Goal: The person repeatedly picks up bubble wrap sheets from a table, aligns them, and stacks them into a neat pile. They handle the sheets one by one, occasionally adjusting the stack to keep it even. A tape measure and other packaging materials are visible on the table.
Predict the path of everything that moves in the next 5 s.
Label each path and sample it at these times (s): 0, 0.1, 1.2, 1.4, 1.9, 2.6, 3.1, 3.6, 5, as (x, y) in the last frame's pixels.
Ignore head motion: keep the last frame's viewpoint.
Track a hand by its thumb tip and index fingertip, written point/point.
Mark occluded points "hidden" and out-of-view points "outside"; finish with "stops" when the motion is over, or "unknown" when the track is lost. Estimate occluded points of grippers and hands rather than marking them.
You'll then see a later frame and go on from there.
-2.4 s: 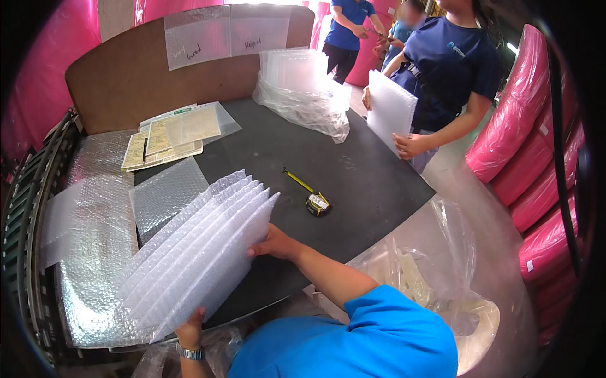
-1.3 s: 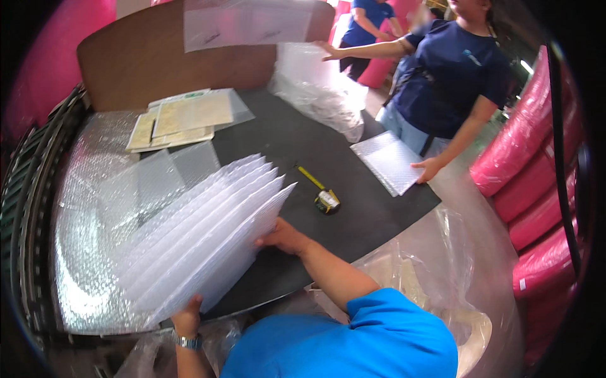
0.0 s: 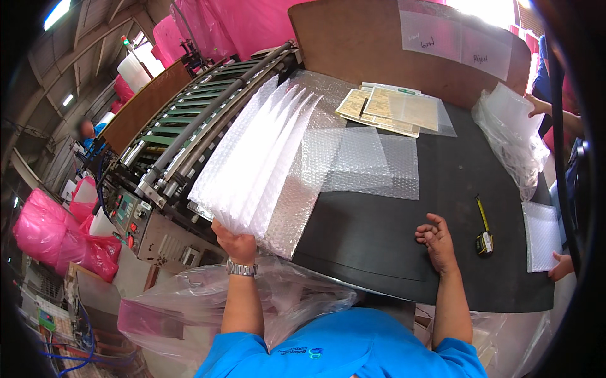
stack of bubble wrap sheets: (254, 161) (254, 161) (246, 168) (239, 154) (245, 161) (309, 191) (326, 208) (354, 204) (473, 171)
left hand: (250, 219)/(220, 210) (250, 219)/(220, 211) (228, 204)/(253, 193) (221, 199)/(245, 187) (247, 206)/(245, 194) (301, 249)/(292, 239) (306, 253)/(299, 244) (282, 258)/(280, 227) (248, 327)/(232, 322)
right hand: (427, 233)/(427, 215) (427, 233)/(427, 216) (423, 233)/(424, 218) (422, 234)/(423, 219) (421, 235)/(422, 220) (395, 185)/(392, 125) (375, 196)/(373, 156) (391, 207)/(384, 186) (487, 180)/(497, 170)

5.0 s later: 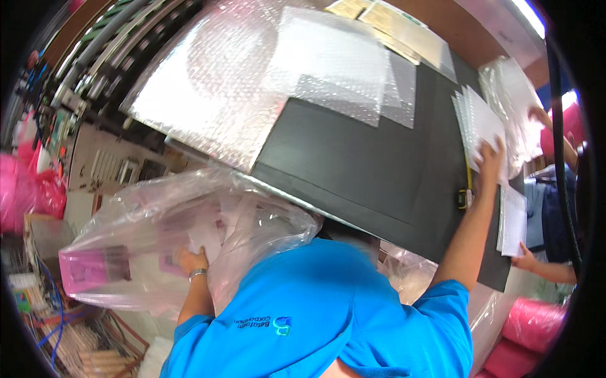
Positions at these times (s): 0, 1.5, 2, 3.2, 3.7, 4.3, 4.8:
stack of bubble wrap sheets: (481, 128) (516, 157) (516, 157) (516, 157) hidden hidden hidden
stack of bubble wrap sheets: (336, 68) (355, 122) (376, 97) (411, 101) (361, 112) (279, 43) (234, 38)
left hand: (197, 250)/(180, 246) (340, 123)/(321, 92) (316, 124)/(276, 64) (355, 154)/(277, 47) (319, 161)/(312, 129) (258, 116)/(234, 97) (222, 113)/(191, 99)
right hand: (483, 142)/(494, 138) (404, 132)/(409, 119) (428, 170)/(436, 140) (462, 177)/(474, 144) (439, 172)/(457, 114) (398, 145)/(407, 125) (390, 152)/(394, 134)

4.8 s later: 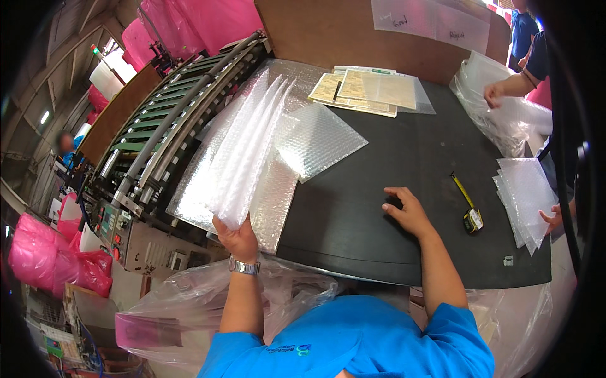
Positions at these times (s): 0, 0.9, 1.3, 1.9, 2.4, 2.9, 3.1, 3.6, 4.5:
stack of bubble wrap sheets: (241, 151) (243, 158) (301, 187) (319, 198) (355, 179) (474, 161) (463, 155) stops
stack of bubble wrap sheets: (320, 140) (320, 140) (320, 140) (320, 140) (320, 140) (320, 140) (320, 140) (309, 150) (368, 203)
single bubble wrap sheet: hidden hidden hidden hidden (237, 213) (254, 325) hidden hidden hidden
left hand: (245, 211)/(221, 203) (251, 216)/(231, 206) (279, 237)/(261, 209) (271, 228)/(258, 205) (212, 244)/(231, 226) (236, 333)/(241, 335) (255, 316)/(252, 316) (299, 320)/(296, 304) (294, 231)/(274, 201)
right hand: (386, 208)/(387, 191) (386, 208)/(386, 192) (400, 193)/(388, 167) (400, 201)/(379, 185) (398, 198)/(397, 177) (480, 176)/(472, 172) (411, 174)/(406, 170) (337, 150)/(360, 123) (413, 197)/(424, 145)

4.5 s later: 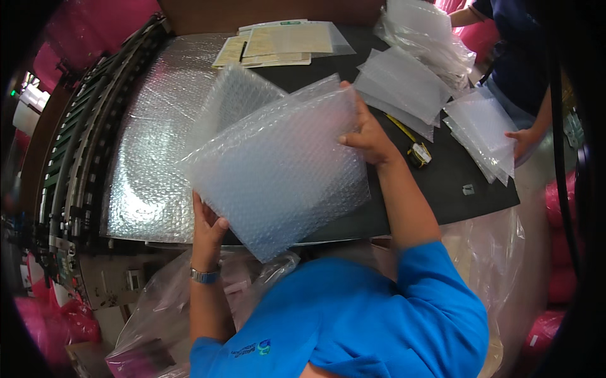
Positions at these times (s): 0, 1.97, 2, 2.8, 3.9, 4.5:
stack of bubble wrap sheets: (279, 165) (287, 146) (289, 148) (310, 158) (291, 153) (251, 154)
left hand: (219, 215)/(193, 187) (302, 211)/(292, 190) (303, 217)/(293, 200) (290, 202)/(293, 189) (255, 201)/(220, 170) (223, 214)/(205, 191)
right hand: (344, 143)/(345, 85) (333, 153)/(330, 137) (335, 151)/(331, 136) (370, 141)/(339, 136) (351, 161)/(352, 133) (338, 137)/(365, 69)

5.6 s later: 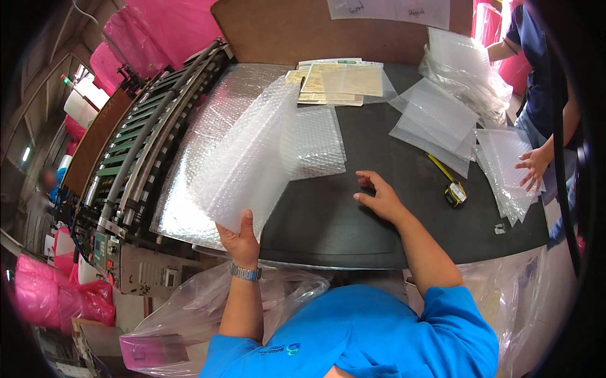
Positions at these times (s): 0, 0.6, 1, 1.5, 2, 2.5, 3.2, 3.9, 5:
stack of bubble wrap sheets: (251, 156) (293, 189) (321, 211) (314, 205) (307, 204) (302, 198) (281, 191) (219, 167) hidden
left hand: (248, 212)/(226, 202) (261, 236)/(251, 224) (274, 246)/(262, 229) (269, 240)/(259, 221) (258, 236)/(249, 219) (250, 234)/(245, 219) (252, 233)/(243, 219) (209, 207)/(224, 195) (301, 243)/(301, 231)
right hand: (357, 197)/(358, 174) (371, 143)/(365, 134) (358, 157)/(355, 137) (350, 157)/(339, 147) (347, 151)/(336, 143) (353, 149)/(345, 139) (356, 138)/(342, 127) (367, 160)/(356, 152) (491, 333)/(485, 337)

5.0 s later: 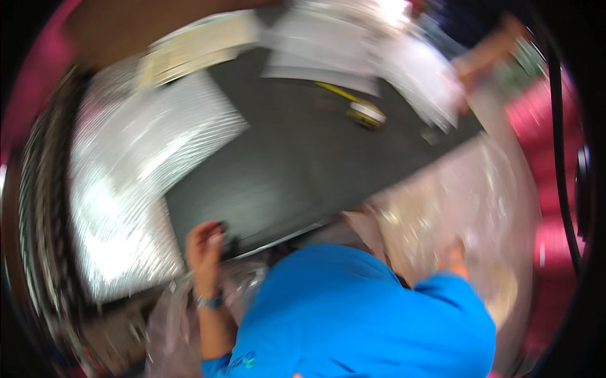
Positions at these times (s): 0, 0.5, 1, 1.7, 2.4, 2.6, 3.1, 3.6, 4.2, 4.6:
stack of bubble wrap sheets: hidden (318, 46) (331, 42) hidden hidden hidden hidden hidden hidden hidden
left hand: (218, 235)/(212, 222) (239, 225)/(230, 211) (234, 225)/(227, 210) (233, 221)/(227, 208) stops
right hand: (458, 233)/(453, 238) (346, 80)/(342, 64) (245, 118)/(239, 102) (247, 118)/(240, 98) (248, 117)/(240, 98) (247, 120)/(239, 100) (249, 118)/(240, 101) (247, 119)/(239, 102) (248, 120)/(239, 106) (246, 123)/(239, 108)

